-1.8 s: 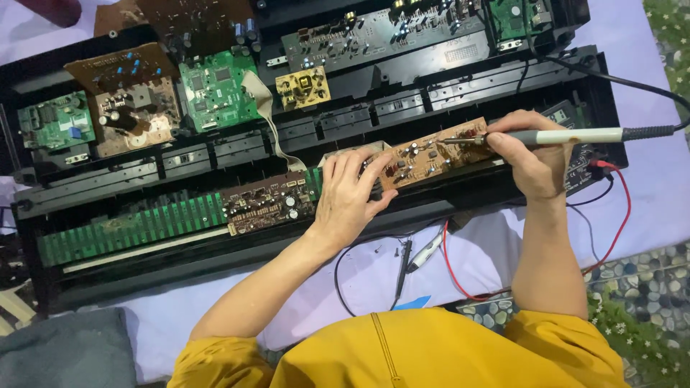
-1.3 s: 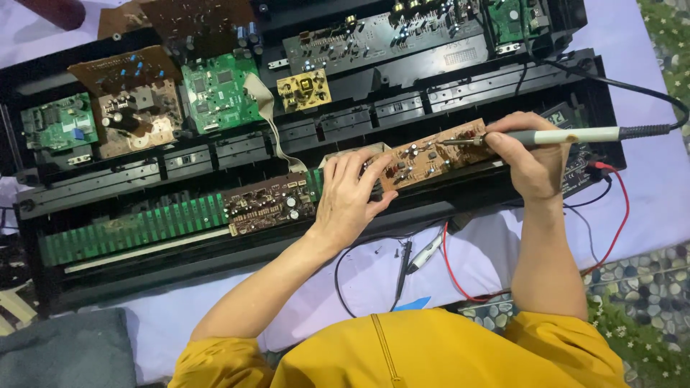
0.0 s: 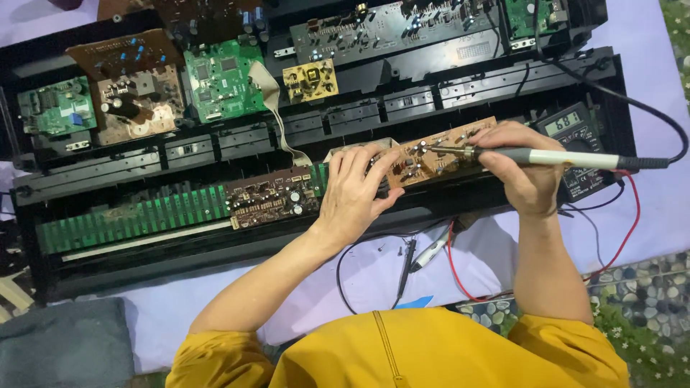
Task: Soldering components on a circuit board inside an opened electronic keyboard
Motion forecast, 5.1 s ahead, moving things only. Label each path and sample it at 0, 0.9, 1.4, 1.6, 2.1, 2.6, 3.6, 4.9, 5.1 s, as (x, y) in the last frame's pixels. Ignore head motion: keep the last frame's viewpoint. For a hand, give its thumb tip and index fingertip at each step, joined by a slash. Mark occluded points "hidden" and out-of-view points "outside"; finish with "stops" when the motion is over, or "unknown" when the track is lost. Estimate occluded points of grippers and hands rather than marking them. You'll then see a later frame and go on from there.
soldering iron with white and grey handle: (544, 157) (539, 155) (540, 152) (539, 152) (533, 158) (530, 156) stops
right hand: (482, 153)/(483, 145) (475, 149)/(478, 143) (479, 148)/(481, 141) (476, 150)/(478, 143) (470, 155)/(474, 147) stops

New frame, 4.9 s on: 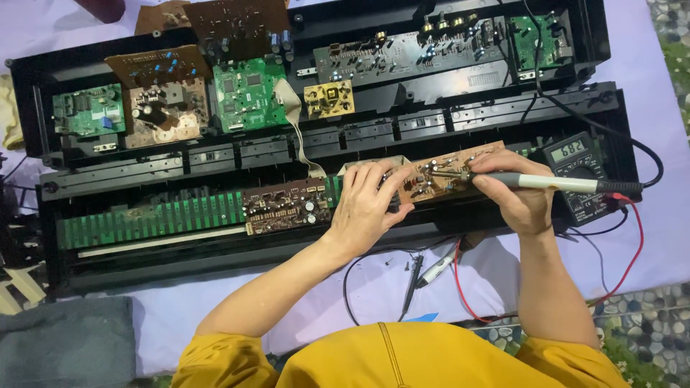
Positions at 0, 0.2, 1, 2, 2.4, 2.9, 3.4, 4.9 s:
soldering iron with white and grey handle: (534, 181) (534, 181) (533, 178) (536, 178) (536, 179) (534, 179) (546, 174) (535, 178)
right hand: (475, 174)/(478, 169) (475, 175)/(480, 170) (481, 176)/(479, 168) (483, 176)/(480, 168) (483, 174)/(480, 167) (482, 175)/(480, 168) (495, 169)/(493, 163) (481, 173)/(481, 165)

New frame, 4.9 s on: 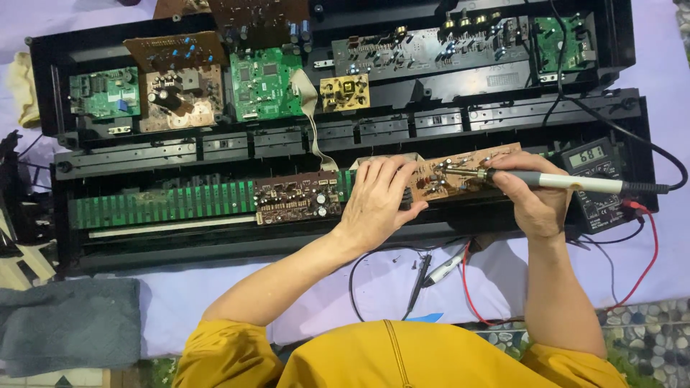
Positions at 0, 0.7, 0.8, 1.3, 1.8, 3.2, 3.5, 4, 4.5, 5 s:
soldering iron with white and grey handle: (553, 181) (567, 178) (566, 177) (574, 176) (571, 175) (575, 174) (575, 174) (575, 173) (576, 173) (586, 170)
right hand: (497, 174)/(498, 166) (512, 170)/(510, 164) (511, 169)/(509, 163) (519, 163)/(518, 160) (517, 166)/(517, 160) (523, 163)/(521, 162) (523, 163)/(521, 161) (524, 161)/(524, 159) (525, 162)/(523, 160) (533, 157)/(532, 158)

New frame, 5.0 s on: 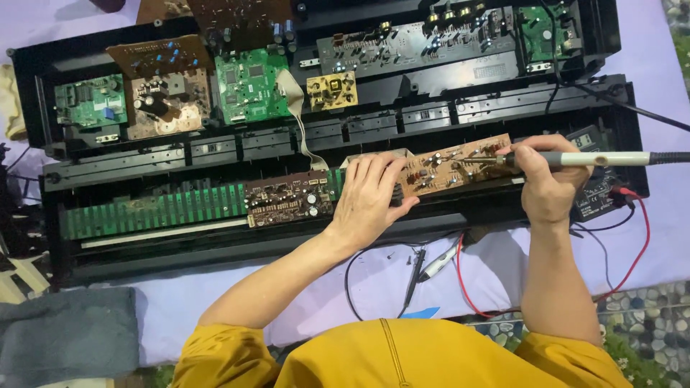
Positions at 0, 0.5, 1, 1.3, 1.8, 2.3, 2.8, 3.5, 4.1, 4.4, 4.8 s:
soldering iron with white and grey handle: (574, 158) (576, 159) (572, 158) (571, 158) (591, 155) (595, 151) (598, 149) (594, 150) (591, 148) (592, 148) (603, 150)
right hand: (521, 147)/(520, 149) (525, 145)/(524, 145) (521, 145)/(519, 147) (519, 146)/(517, 148) (539, 140)/(538, 145) (544, 137)/(543, 147) (547, 136)/(545, 147) (544, 136)/(543, 146) (542, 137)/(537, 146) (543, 136)/(538, 146) (552, 135)/(547, 143)

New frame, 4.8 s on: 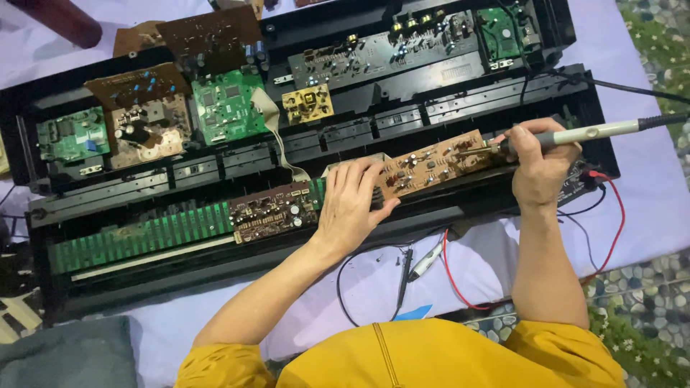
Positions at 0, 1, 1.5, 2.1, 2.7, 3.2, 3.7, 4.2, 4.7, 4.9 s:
soldering iron with white and grey handle: (566, 137) (562, 136) (556, 138) (538, 119) (515, 115) (571, 112) (565, 109) stops
right hand: (517, 127)/(515, 135) (515, 129)/(512, 135) (509, 128)/(510, 133) (489, 113)/(493, 126) (470, 116)/(482, 128) (520, 112)/(518, 119) (516, 113)/(517, 116) (516, 110)/(512, 114) stops

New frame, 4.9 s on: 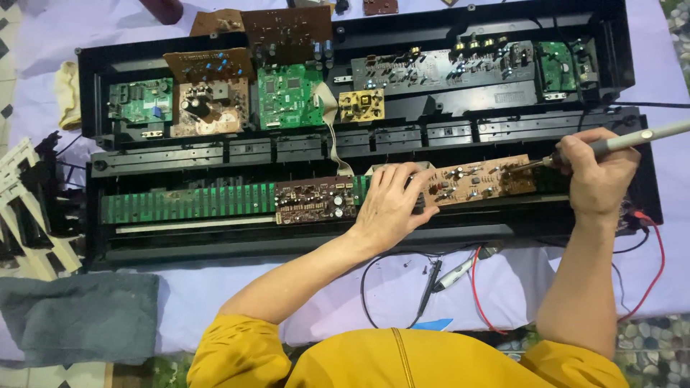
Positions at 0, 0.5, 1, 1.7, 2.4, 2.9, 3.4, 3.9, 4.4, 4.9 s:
soldering iron with white and grey handle: (617, 143) (633, 148) (627, 146) (627, 143) stops
right hand: (569, 138)/(566, 145) (584, 137)/(577, 146) (571, 136)/(567, 143) (579, 134)/(575, 143) stops

